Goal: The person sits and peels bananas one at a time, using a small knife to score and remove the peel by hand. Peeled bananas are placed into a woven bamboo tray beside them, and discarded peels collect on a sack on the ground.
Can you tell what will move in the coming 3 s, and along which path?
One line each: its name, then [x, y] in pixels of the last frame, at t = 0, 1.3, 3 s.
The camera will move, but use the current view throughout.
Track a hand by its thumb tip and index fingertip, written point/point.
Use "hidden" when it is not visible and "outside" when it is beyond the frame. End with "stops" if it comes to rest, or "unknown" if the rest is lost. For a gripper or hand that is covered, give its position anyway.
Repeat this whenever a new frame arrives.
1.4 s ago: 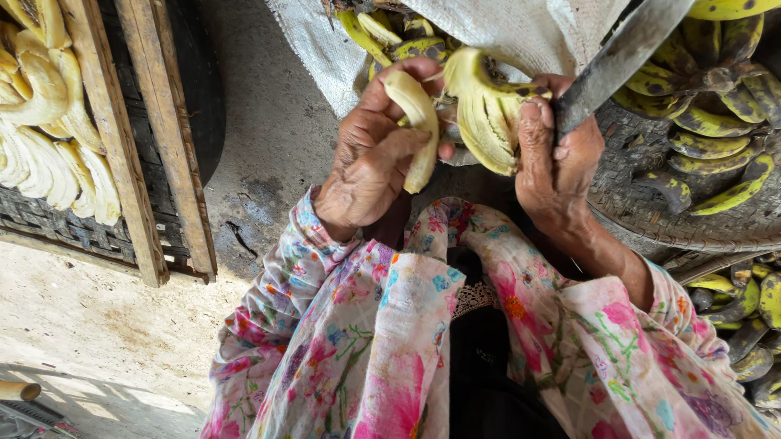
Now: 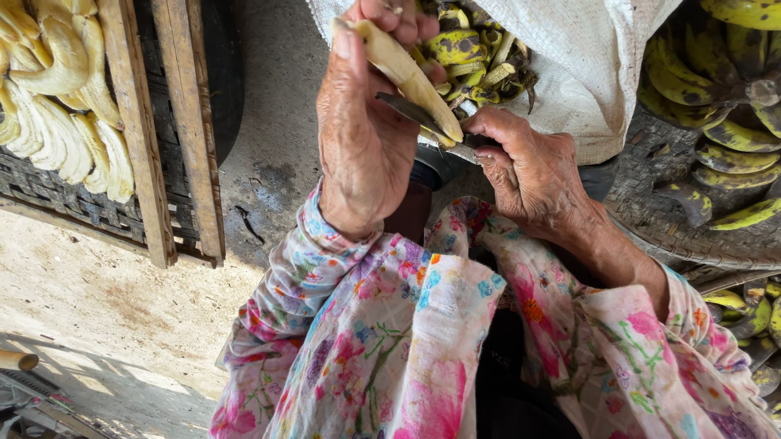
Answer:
knife with dark handle: [433, 128] [431, 93] [656, 106]
spotted yellow banana: [409, 76] [455, 113] hidden
left hand: [352, 39]/[393, 45] [384, 59]/[428, 77] unknown
right hand: [479, 151]/[481, 122] [477, 134]/[485, 96] [624, 130]/[620, 138]

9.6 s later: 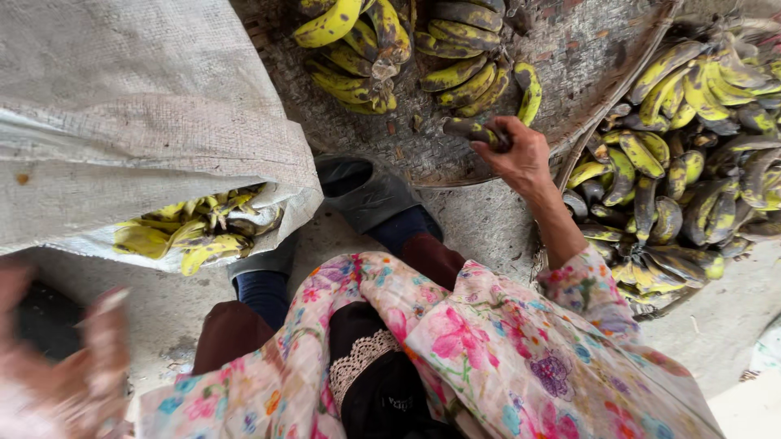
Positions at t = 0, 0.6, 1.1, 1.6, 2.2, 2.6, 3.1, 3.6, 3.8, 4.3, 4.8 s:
knife with dark handle: hidden [284, 171] [226, 228] [205, 212] [209, 209] [266, 186] [231, 229] [240, 210] [258, 179] [269, 146] [193, 272]
dark-skinned banana: [476, 132] [232, 215] [147, 250] [195, 264] [212, 269] [104, 270] [166, 233] [200, 253] [207, 256] [138, 268] [79, 284]
dark banana peel: hidden hidden hidden hidden hidden hidden hidden hidden hidden [192, 212] [114, 227]
left hand: [94, 292]/[33, 271] [203, 204]/[205, 188] [136, 264]/[111, 241] [223, 284]/[169, 287] [245, 270]/[203, 251] [58, 286]/[86, 253] [168, 264]/[154, 222] [215, 265]/[176, 224] [214, 258]/[164, 218] [109, 273]/[79, 230] outside/[3, 270]
right hand: [473, 140]/[488, 120] [281, 208]/[265, 181] [239, 237]/[218, 207] [243, 233]/[225, 191] [240, 231]/[242, 216] [281, 222]/[277, 208] [232, 257]/[234, 227] [243, 237]/[254, 226] [242, 225]/[252, 216] [239, 194]/[241, 188] [243, 265]/[216, 253]

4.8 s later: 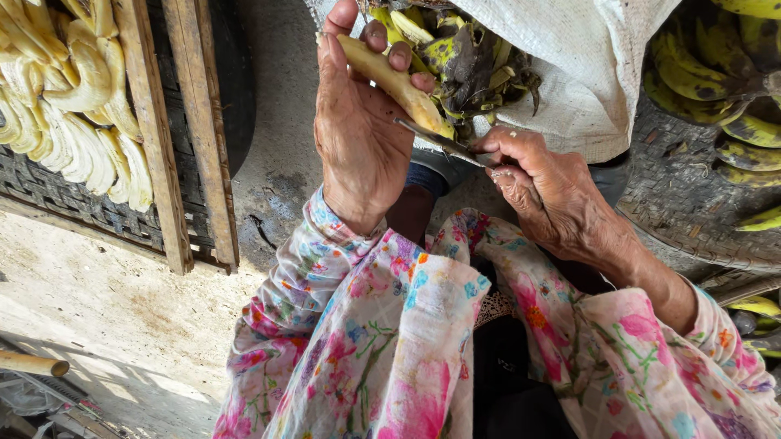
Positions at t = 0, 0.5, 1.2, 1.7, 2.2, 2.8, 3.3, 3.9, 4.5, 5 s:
knife with dark handle: [449, 144] [446, 151] [441, 117] [514, 119] [598, 121] outside outside [568, 56] [475, 115] [472, 119]
dark-skinned banana: [393, 83] [406, 95] [464, 136] [471, 130] [399, 135] hidden hidden hidden hidden hidden
slender yellow-green banana: [761, 221] [761, 221] [761, 221] [761, 221] [761, 221] [767, 208] [780, 206] [494, 154] [482, 99] [485, 99]
left hand: [321, 49]/[353, 20] [333, 53]/[365, 52] [407, 61]/[441, 81] [437, 79]/[459, 89] [412, 120]/[428, 103] unknown
right hand: [499, 173]/[490, 144] [494, 176]/[483, 149] [491, 150]/[496, 122] [499, 137]/[502, 108] [584, 145]/[626, 113] outside outside [544, 110]/[503, 99] [509, 159]/[515, 74] [502, 166]/[522, 86]

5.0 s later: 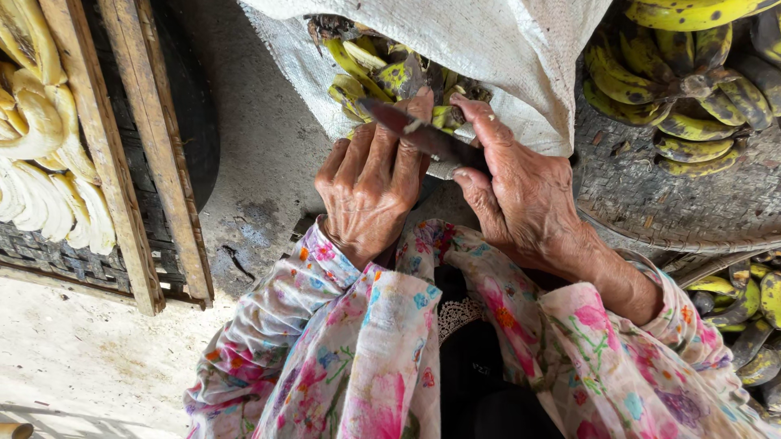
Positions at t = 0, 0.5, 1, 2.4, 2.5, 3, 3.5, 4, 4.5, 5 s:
knife with dark handle: [427, 137] [423, 113] [492, 115] [525, 106] [544, 96] [591, 106] [404, 159] [397, 163] [382, 152] [383, 131]
slender yellow-green banana: [439, 117] [437, 120] [304, 91] [423, 152] [419, 149] [358, 137] [307, 97] [325, 110] [376, 135] [406, 153]
yellow-green banana peel: hidden hidden hidden hidden hidden [464, 113] [446, 116] stops
left hand: [418, 143]/[423, 92] [420, 138]/[419, 107] [283, 101]/[282, 65] [437, 168]/[415, 103] [433, 162]/[409, 96] [356, 130]/[353, 76] [231, 80]/[267, 55] [253, 77]/[293, 89] [308, 86]/[348, 88] [347, 97]/[387, 110]
right hand: [461, 179]/[470, 103] [458, 159]/[467, 111] [512, 162]/[500, 122] [459, 140]/[472, 140] [466, 136]/[475, 139] [496, 126]/[503, 100] [452, 183]/[440, 154] [443, 184]/[430, 151] [438, 176]/[441, 141] [430, 162]/[441, 129]

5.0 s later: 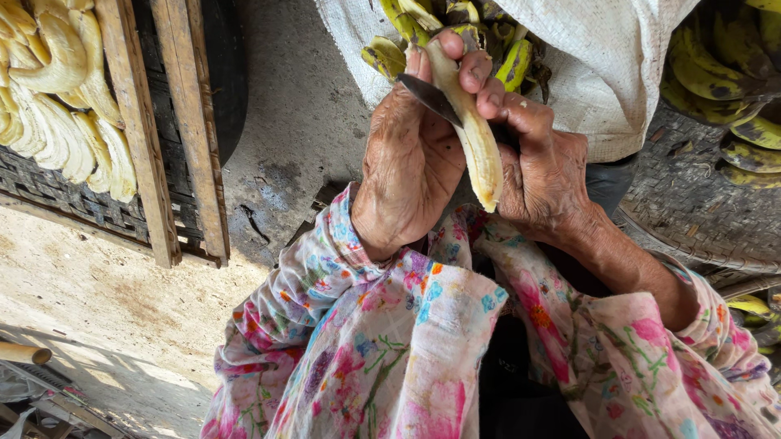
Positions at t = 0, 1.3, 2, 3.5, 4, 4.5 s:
knife with dark handle: [433, 100] outside [733, 206] hidden outside [658, 113]
blotchy brown-green banana: hidden hidden hidden outside outside [515, 123]
left hand: [407, 56]/[451, 76] [347, 79]/[354, 43] [320, 123]/[307, 81] [443, 134]/[431, 89] [544, 191]/[582, 140] [508, 133]/[509, 91]
right hand: [479, 140]/[500, 105] outside [716, 195]/[771, 165] outside outside [528, 155]/[560, 98]

